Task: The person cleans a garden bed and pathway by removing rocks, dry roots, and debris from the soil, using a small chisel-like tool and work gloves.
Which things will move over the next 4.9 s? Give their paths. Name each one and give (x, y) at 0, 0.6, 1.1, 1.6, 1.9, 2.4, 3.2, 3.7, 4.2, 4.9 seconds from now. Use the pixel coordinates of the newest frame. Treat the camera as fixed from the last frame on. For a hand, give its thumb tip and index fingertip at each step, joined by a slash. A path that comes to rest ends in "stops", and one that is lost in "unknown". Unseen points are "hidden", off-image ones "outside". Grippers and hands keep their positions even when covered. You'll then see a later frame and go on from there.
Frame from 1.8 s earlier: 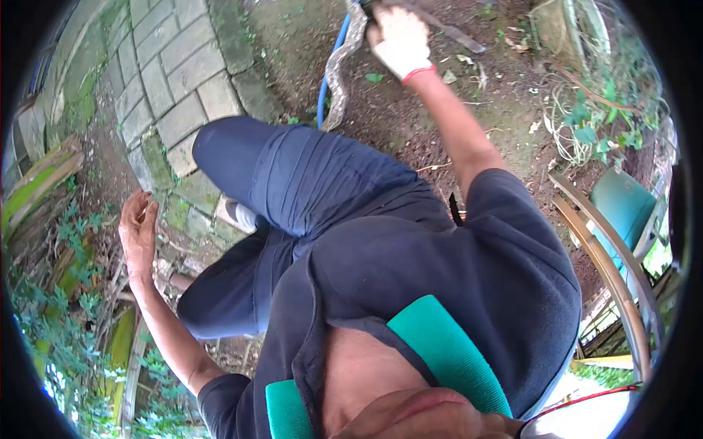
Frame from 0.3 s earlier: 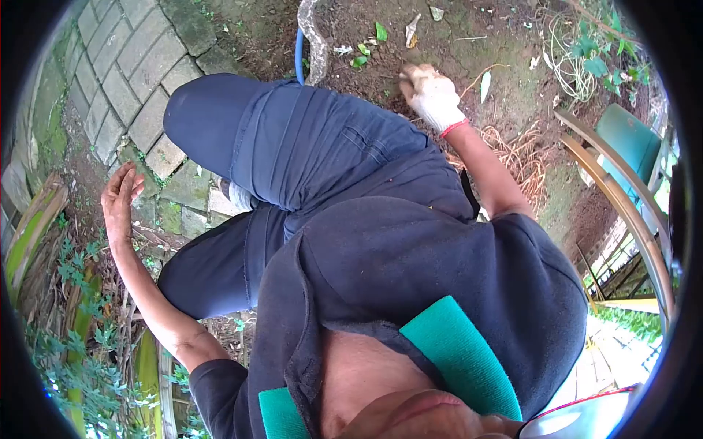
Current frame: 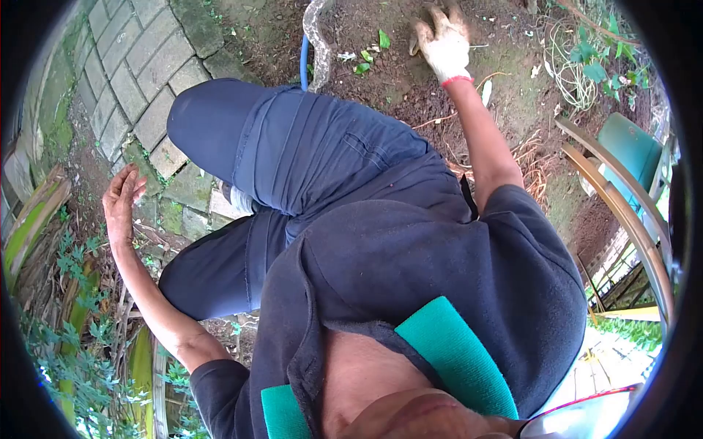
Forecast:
metal chisel with wooden handle: outside outside outside outside outside outside (445, 63) (434, 56) (493, 48) (431, 11)
left hand: (132, 174)/(133, 166) (134, 160)/(136, 156) (134, 169)/(136, 164) (132, 164)/(125, 154) outside outside outside outside (124, 127)/(112, 121) (134, 141)/(133, 111)
right hand: (415, 25)/(430, 10) (416, 38)/(418, 28) outside outside outside outside outside (427, 89)/(448, 74) (483, 61)/(489, 59) (436, 38)/(437, 27)

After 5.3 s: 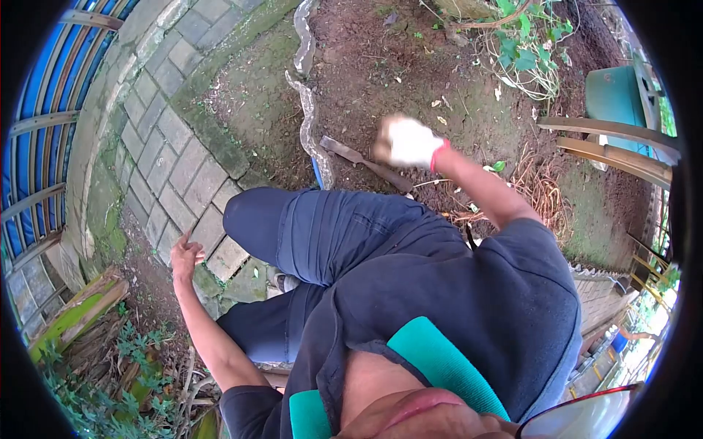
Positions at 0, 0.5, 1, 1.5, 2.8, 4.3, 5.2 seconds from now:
left hand: (197, 247)/(188, 231) (192, 266)/(184, 257) (193, 258)/(186, 249) (197, 275)/(188, 268) (200, 280)/(192, 274) (229, 305)/(234, 315) (234, 304)/(236, 318)
right hand: (382, 138)/(387, 133) (377, 46)/(380, 43) (436, 95)/(439, 87) (371, 57)/(365, 53) (499, 75)/(509, 77) (555, 133)/(555, 136) (540, 167)/(539, 165)

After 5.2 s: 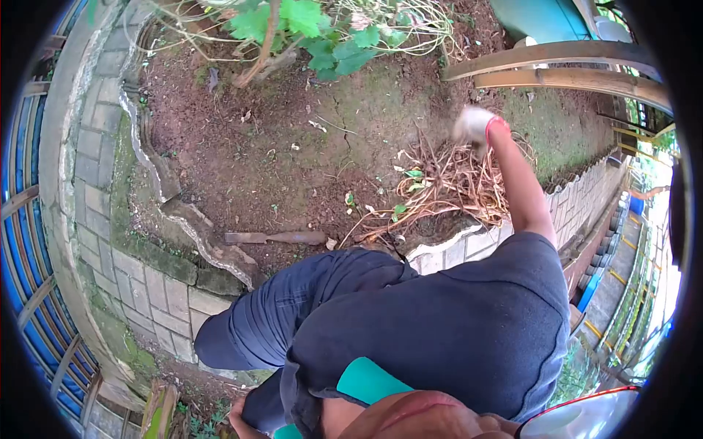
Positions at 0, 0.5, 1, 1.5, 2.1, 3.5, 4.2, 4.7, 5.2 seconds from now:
left hand: (247, 381)/(255, 389) (199, 227)/(196, 203) (389, 81)/(390, 60) (383, 80)/(388, 62) (381, 80)/(387, 64) (168, 248)/(166, 239) (244, 368)/(249, 367) (250, 373)/(255, 372) (256, 380)/(264, 378)
right hand: (462, 131)/(460, 126) (451, 48)/(461, 38) (460, 45)/(466, 40) (448, 12)/(460, 9) (460, 97)/(468, 102) (403, 60)/(416, 51) (410, 132)/(417, 122) (455, 65)/(460, 55) (460, 113)/(464, 111)

